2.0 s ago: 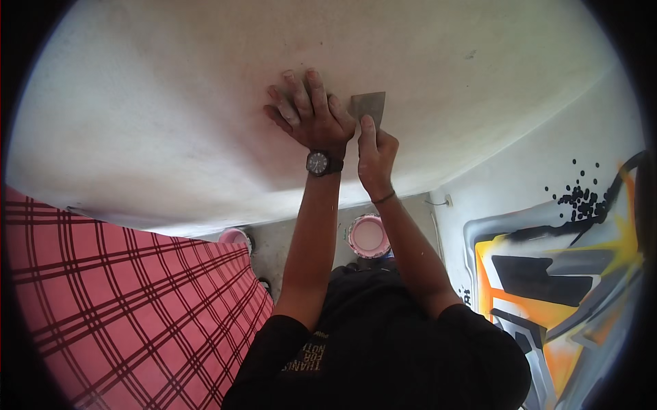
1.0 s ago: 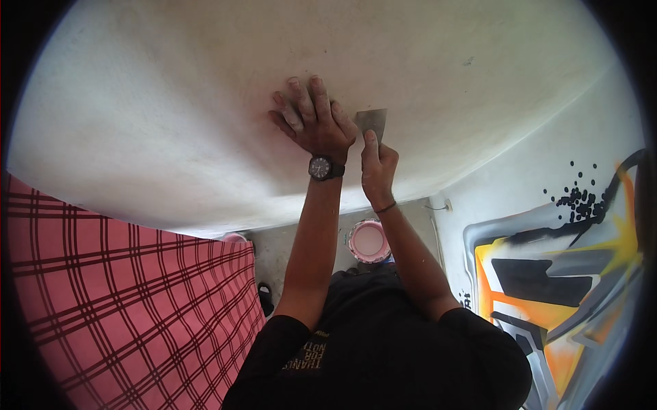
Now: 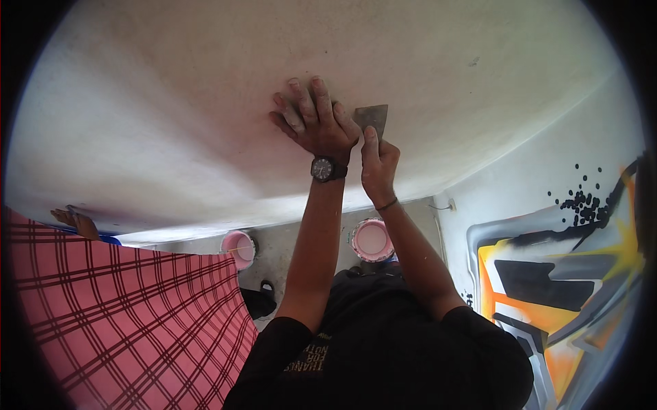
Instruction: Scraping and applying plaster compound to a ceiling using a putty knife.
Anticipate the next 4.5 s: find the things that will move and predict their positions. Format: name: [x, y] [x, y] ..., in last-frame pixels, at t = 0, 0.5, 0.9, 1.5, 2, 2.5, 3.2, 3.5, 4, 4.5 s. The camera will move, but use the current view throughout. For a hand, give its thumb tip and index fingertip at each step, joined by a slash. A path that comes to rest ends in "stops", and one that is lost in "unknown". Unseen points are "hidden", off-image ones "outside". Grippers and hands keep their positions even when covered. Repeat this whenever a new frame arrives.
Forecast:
metal putty knife: [373, 122] [369, 122] [363, 129] [350, 133] [339, 136] [327, 133] [332, 125] [328, 125] [326, 130] [328, 130]

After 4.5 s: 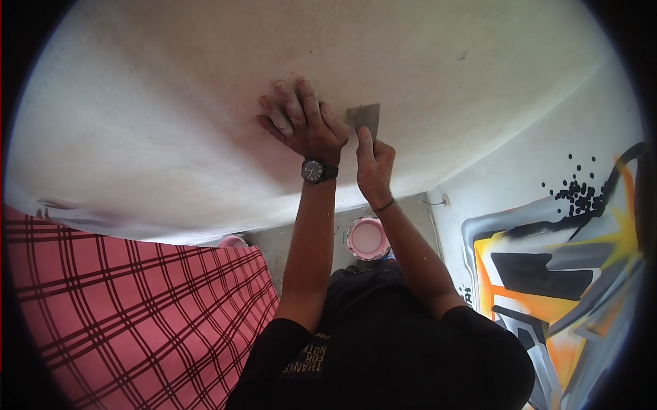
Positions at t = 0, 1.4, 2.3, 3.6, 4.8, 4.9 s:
metal putty knife: [365, 122] [369, 125] [379, 120] [380, 118] [365, 126] [363, 123]
left hand: [323, 106]/[302, 76] [338, 107]/[307, 79] unknown
right hand: [363, 129]/[366, 158] [365, 130]/[369, 162] [377, 127]/[378, 159] [375, 124]/[374, 156] [363, 130]/[365, 164] [360, 129]/[363, 163]

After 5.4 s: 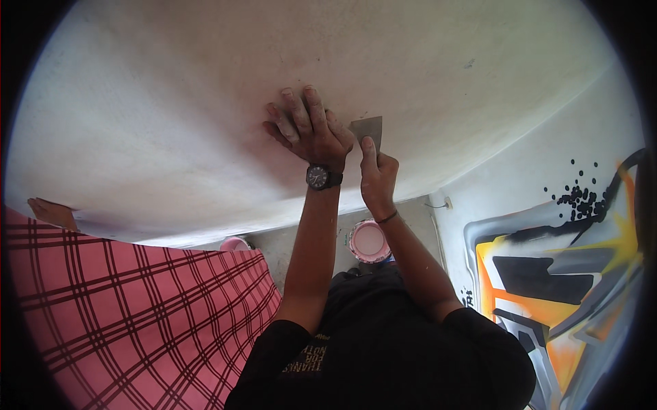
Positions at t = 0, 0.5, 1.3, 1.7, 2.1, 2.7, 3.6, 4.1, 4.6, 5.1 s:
metal putty knife: [369, 134] [370, 130] [368, 128] [362, 128] [366, 124] [370, 130] [374, 127] [373, 125] [373, 123] [379, 117]

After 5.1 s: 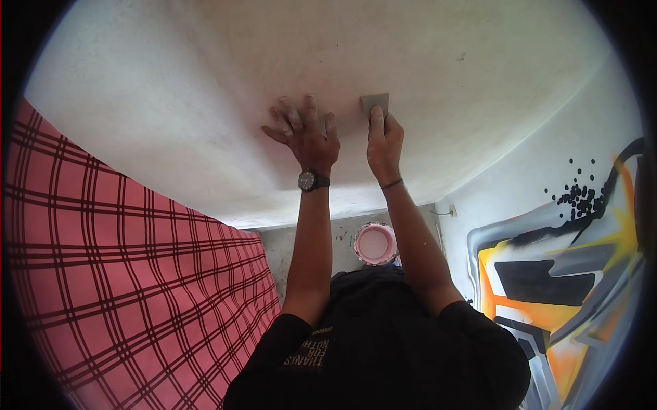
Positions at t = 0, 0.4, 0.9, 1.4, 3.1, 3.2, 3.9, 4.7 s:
right hand: [374, 113]/[368, 124] [374, 117]/[368, 137] [378, 115]/[372, 136] [375, 112]/[370, 135] [371, 118]/[366, 141] [371, 117]/[366, 140] [373, 105]/[368, 129] [370, 115]/[365, 139]

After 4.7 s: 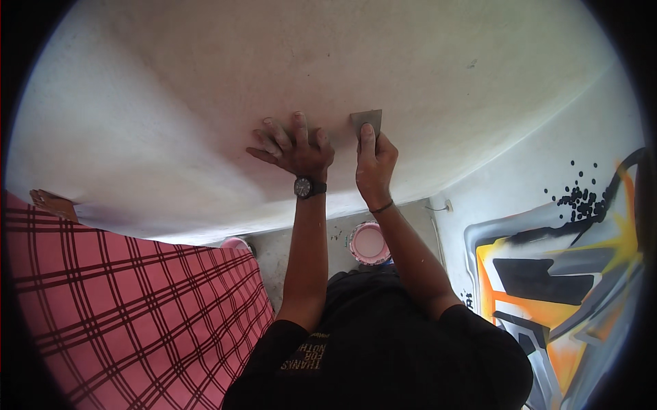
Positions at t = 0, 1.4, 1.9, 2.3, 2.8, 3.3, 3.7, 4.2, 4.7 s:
metal putty knife: [368, 125] [365, 119] [364, 123] [364, 136] [359, 127] [353, 119] [355, 135] [346, 138] [344, 133]
left hand: [320, 128]/[297, 109] [314, 129]/[290, 109] [315, 129]/[291, 108] [318, 131]/[295, 110] [313, 127]/[286, 108] [339, 166]/[310, 144] [351, 144]/[352, 136] [347, 139]/[351, 149] [344, 135]/[349, 148]
right hand: [368, 126]/[363, 151] [365, 119]/[360, 144] [364, 122]/[358, 145] [362, 133]/[357, 148] [357, 127]/[351, 142] [359, 119]/[350, 140] [365, 137]/[358, 134] [386, 87]/[389, 53] unknown

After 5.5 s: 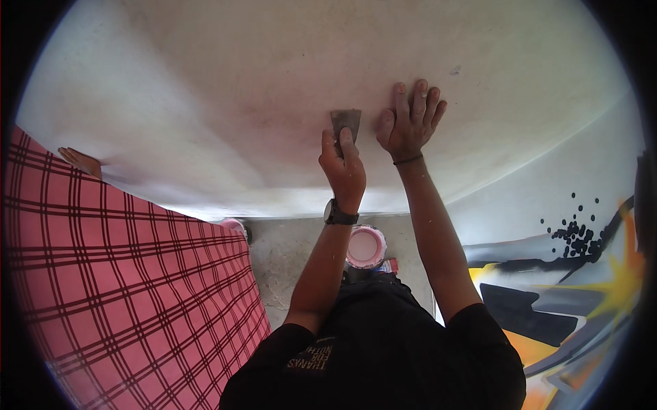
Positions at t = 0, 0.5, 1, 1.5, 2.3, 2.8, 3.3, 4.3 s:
left hand: [343, 131]/[345, 144] [343, 132]/[346, 143] [345, 128]/[349, 140] [347, 123]/[352, 135] [346, 127]/[350, 139] [350, 129]/[352, 142] [347, 120]/[352, 131] [348, 124]/[352, 137]

